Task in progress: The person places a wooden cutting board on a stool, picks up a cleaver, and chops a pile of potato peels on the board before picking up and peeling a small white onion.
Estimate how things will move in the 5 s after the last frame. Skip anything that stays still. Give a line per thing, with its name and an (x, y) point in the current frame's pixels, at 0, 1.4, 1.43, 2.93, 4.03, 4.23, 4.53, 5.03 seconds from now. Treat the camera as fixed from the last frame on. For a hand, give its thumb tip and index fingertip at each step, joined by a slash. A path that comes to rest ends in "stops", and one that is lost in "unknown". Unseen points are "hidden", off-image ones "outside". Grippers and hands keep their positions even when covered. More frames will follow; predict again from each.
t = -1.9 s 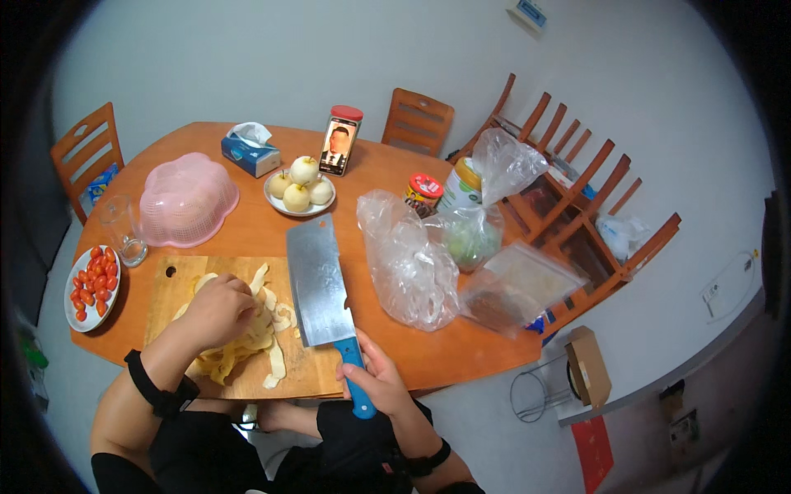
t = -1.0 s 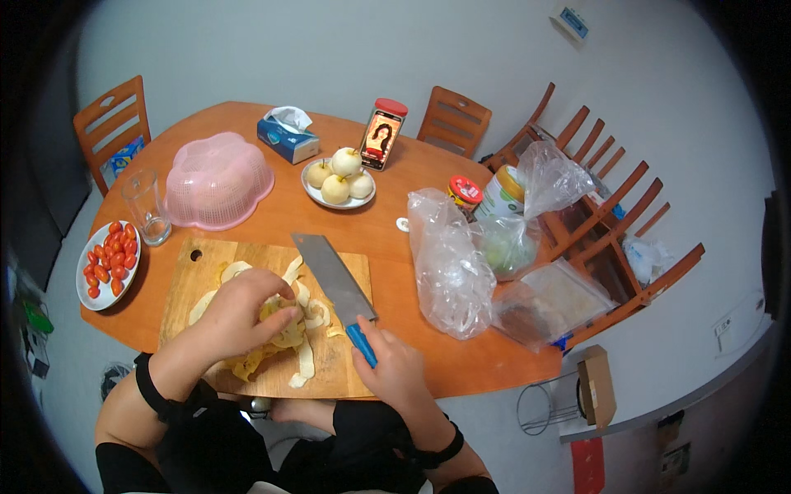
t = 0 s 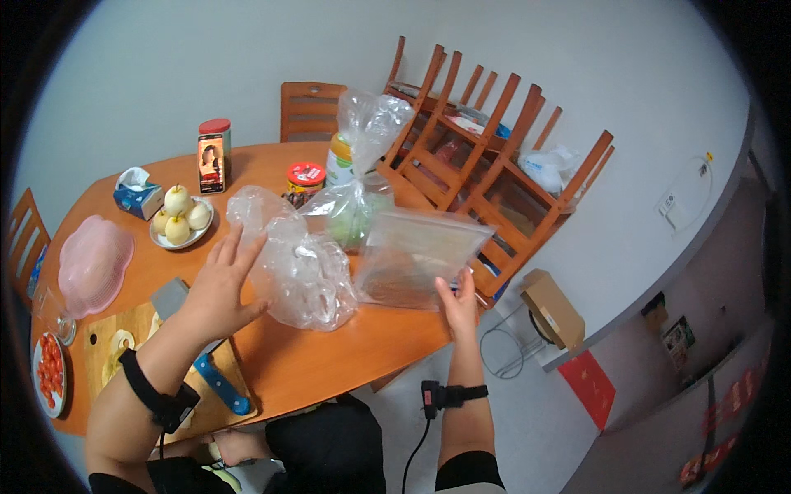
cleaver with blue handle: (201, 354) (201, 354) (201, 354) (197, 325) (195, 311) (178, 324) stops
crumpled clear plastic bag: (300, 266) (352, 291) (347, 288) (314, 302) stops
zip bag with dark contents: (418, 259) (419, 241) (417, 242) (368, 243) stops
pile of yellow peels: (124, 350) (124, 350) (124, 350) (126, 371) (152, 380) (148, 378) (150, 377) (145, 372)
left hand: (259, 304)/(257, 241) (357, 325)/(356, 316) (356, 325)/(356, 314) (169, 419)/(162, 397) (191, 380)/(187, 363) (187, 382)/(181, 358) (189, 393)/(183, 364) (185, 393)/(175, 373)
right hand: (438, 279)/(456, 264) (444, 266)/(444, 263) (442, 267)/(442, 266) (232, 357)/(225, 322) (240, 352)/(232, 326) (221, 366)/(219, 335) (213, 358)/(214, 334) (208, 357)/(219, 340)

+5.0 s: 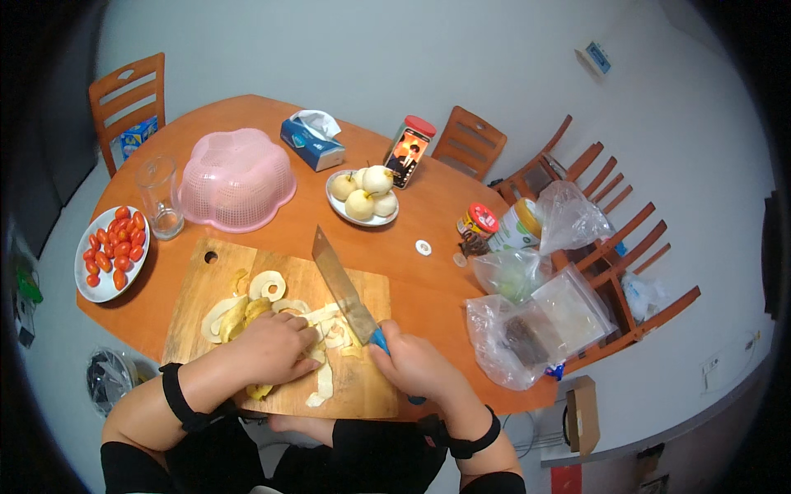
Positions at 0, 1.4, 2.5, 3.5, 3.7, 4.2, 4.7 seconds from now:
cleaver with blue handle: (352, 306) (355, 333) (339, 311) (350, 298) (347, 305) stops
pile of yellow peels: (272, 324) (282, 345) (278, 345) (273, 339) (273, 339) (273, 339) (280, 348)
left hand: (316, 367)/(309, 340) (319, 302)/(310, 282) (300, 362)/(293, 319) (280, 287)/(272, 268) (285, 292)/(290, 284) (284, 280)/(285, 273) (300, 345)/(296, 316)
right hand: (372, 348)/(385, 336) (376, 364)/(388, 350) (374, 366)/(381, 327) (375, 359)/(385, 320) (373, 361)/(384, 324) (373, 365)/(383, 332) (379, 366)/(386, 332)

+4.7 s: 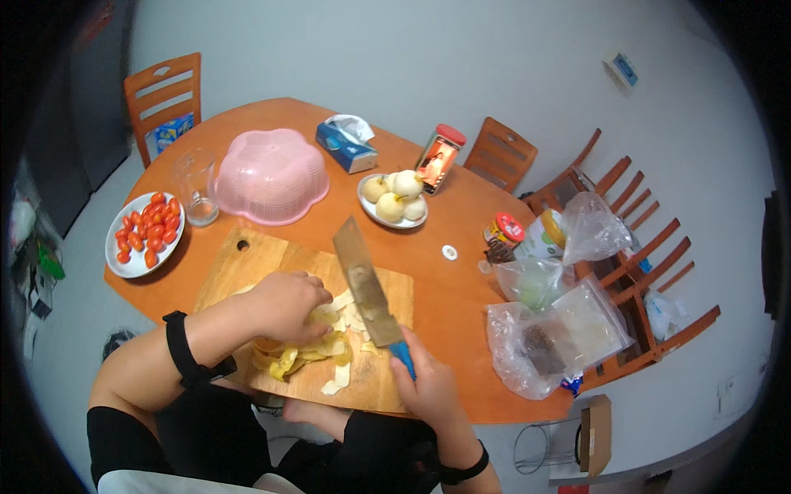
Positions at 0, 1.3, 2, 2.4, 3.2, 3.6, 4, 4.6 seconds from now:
cleaver with blue handle: (373, 304) (348, 316) (354, 310) (349, 317) (382, 306) (379, 307) (375, 306) (358, 292)
pile of yellow peels: (300, 336) (292, 316) (293, 314) (288, 313) (290, 317) (294, 316) (290, 317) (290, 326)
left hand: (320, 334)/(319, 307) (322, 401)/(342, 382) (321, 389)/(332, 370) (320, 380)/(329, 360) (343, 378)/(345, 372) (326, 334)/(329, 324) (337, 372)/(339, 365) (300, 314)/(294, 309)
right hand: (395, 360)/(405, 327) (378, 377)/(385, 338) (381, 375)/(388, 335) (379, 371)/(388, 331) (407, 372)/(421, 337) (406, 374)/(418, 340) (403, 374)/(415, 338) (391, 375)/(401, 325)

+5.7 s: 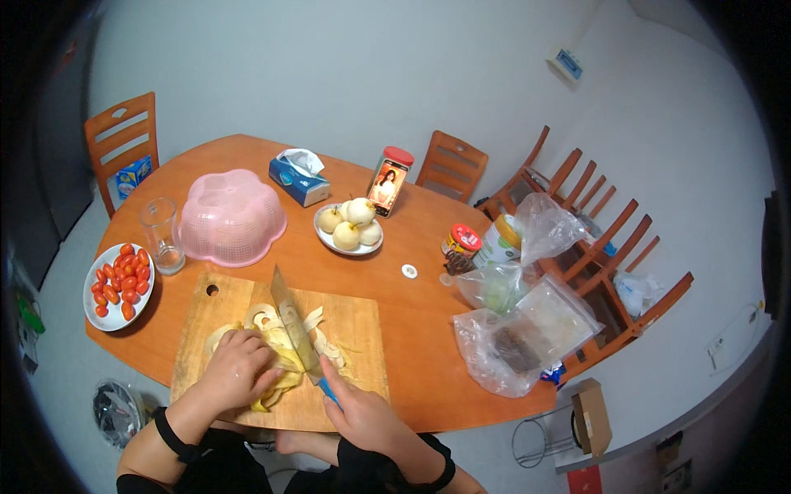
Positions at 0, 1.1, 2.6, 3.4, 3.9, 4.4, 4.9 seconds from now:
cleaver with blue handle: (300, 338) (305, 341) (304, 340) (327, 327) (343, 340) stops
left hand: (279, 375)/(268, 363) (280, 373)/(267, 362) (280, 374)/(269, 367) (277, 376)/(268, 365) (276, 375)/(268, 364) (269, 388)/(267, 366) (240, 375)/(241, 362)
right hand: (330, 403)/(329, 358) (337, 404)/(338, 353) (337, 396)/(333, 351) (363, 386)/(366, 349) (380, 377)/(379, 358) (383, 222)/(394, 209) (374, 217)/(381, 218)

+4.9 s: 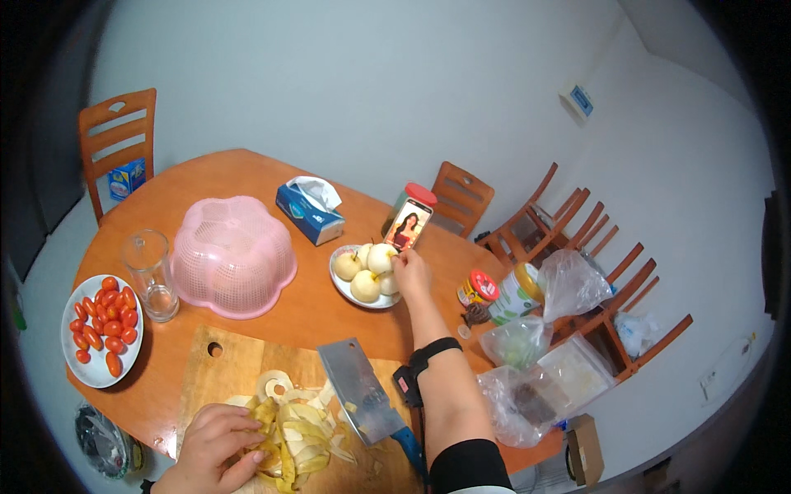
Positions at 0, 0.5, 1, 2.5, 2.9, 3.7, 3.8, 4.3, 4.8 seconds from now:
peeled pale pear: (382, 258) (383, 258) (390, 317) hidden hidden outside outside outside outside
left hand: (261, 457)/(261, 442) (258, 447)/(257, 438) (257, 438)/(254, 422) outside outside outside outside outside outside
right hand: (392, 261)/(399, 261) (391, 251)/(396, 255) (430, 314)/(437, 309) unknown

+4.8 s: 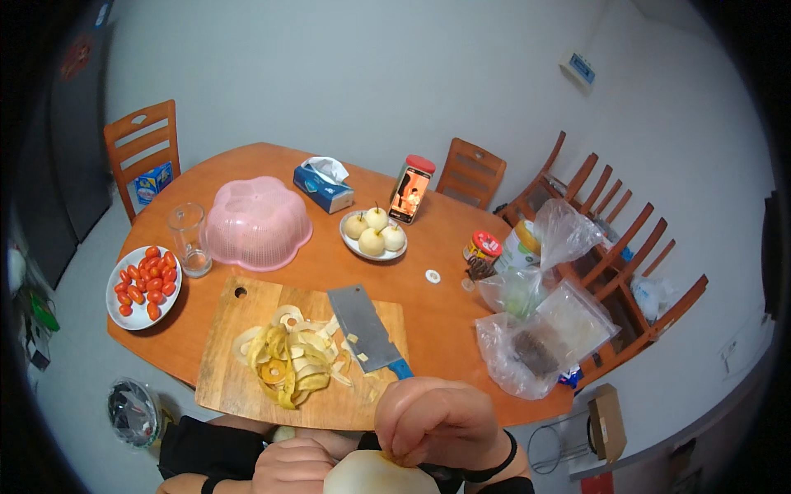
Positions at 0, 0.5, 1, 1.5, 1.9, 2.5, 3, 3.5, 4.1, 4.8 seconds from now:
peeled pale pear: (377, 478) outside (375, 492) (380, 484) (383, 478) (406, 212) (394, 223) (376, 220) stops
left hand: outside/(355, 488) outside outside outside outside (225, 384)/(214, 394) (212, 371)/(210, 388) (224, 399)/(210, 376) outside outside
right hand: (392, 461)/(394, 445) outside/(401, 493) outside outside (419, 480)/(408, 464) (427, 210)/(424, 215) (406, 223)/(410, 226) (422, 238)/(425, 232) (404, 377)/(414, 358) (403, 368)/(403, 360)

